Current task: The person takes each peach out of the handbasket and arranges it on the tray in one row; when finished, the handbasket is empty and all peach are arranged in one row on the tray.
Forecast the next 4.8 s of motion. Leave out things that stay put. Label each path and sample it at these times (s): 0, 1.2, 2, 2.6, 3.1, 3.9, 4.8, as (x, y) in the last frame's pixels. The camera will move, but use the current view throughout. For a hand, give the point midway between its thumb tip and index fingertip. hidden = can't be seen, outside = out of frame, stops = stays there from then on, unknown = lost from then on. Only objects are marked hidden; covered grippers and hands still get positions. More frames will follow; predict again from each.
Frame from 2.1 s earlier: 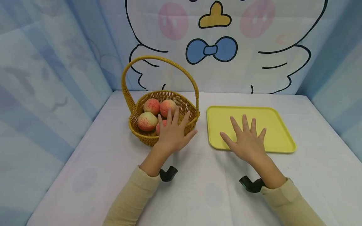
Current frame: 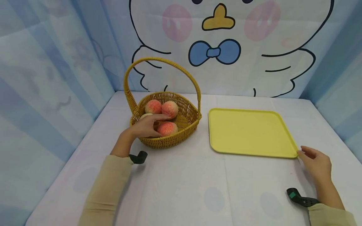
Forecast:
pink and yellow peach: (167, 129) (168, 129) (167, 125) (173, 122) (196, 126) (223, 136) (228, 137)
left hand: (168, 127) (171, 128) (170, 125) (176, 122) (197, 126) (223, 137) (230, 137)

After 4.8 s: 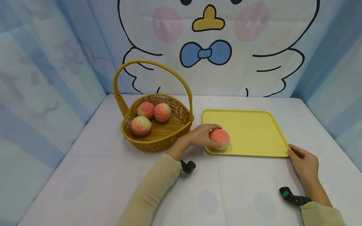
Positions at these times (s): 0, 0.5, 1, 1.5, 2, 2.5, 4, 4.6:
pink and yellow peach: (219, 139) (222, 136) (222, 136) (223, 135) (235, 133) (245, 133) (268, 127) (271, 128)
left hand: (222, 137) (225, 134) (222, 132) (221, 132) (233, 131) (243, 130) (264, 125) (265, 127)

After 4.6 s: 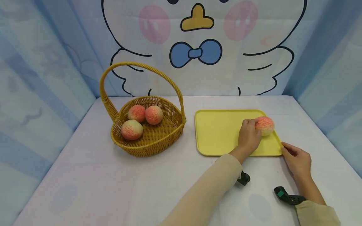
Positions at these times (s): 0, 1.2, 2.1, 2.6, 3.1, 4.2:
left hand: (257, 125) (224, 116) (177, 110) (164, 90) (160, 93) (158, 115)

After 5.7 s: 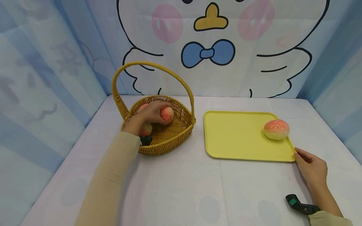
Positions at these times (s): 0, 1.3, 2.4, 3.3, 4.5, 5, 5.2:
pink and yellow peach: (165, 115) (172, 114) (216, 127) (218, 131) (217, 131) (218, 131) (223, 131)
left hand: (171, 115) (178, 113) (220, 127) (222, 129) (221, 127) (221, 127) (225, 128)

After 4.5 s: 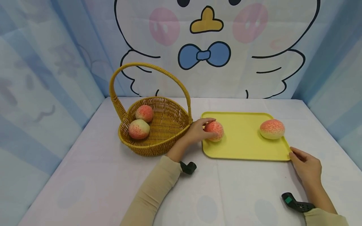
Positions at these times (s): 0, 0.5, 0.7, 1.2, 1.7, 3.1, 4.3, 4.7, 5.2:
pink and yellow peach: (214, 131) (215, 131) (219, 131) (225, 131) (232, 131) (252, 131) stops
left hand: (217, 127) (217, 128) (221, 128) (227, 128) (235, 128) (254, 127) (254, 128) (232, 125) (199, 132)

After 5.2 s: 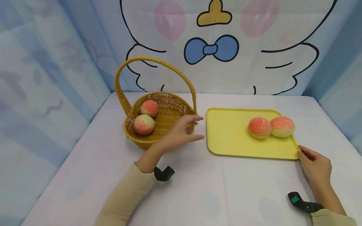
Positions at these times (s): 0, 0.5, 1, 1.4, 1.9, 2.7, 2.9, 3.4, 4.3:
pale yellow peach with pink blush: (144, 124) (144, 124) (144, 124) (145, 125) (145, 125) (148, 125) (148, 124) (148, 123) (169, 124)
left hand: (204, 128) (171, 117) (156, 116) (154, 118) (151, 119) (153, 121) (154, 121) (154, 120) (175, 121)

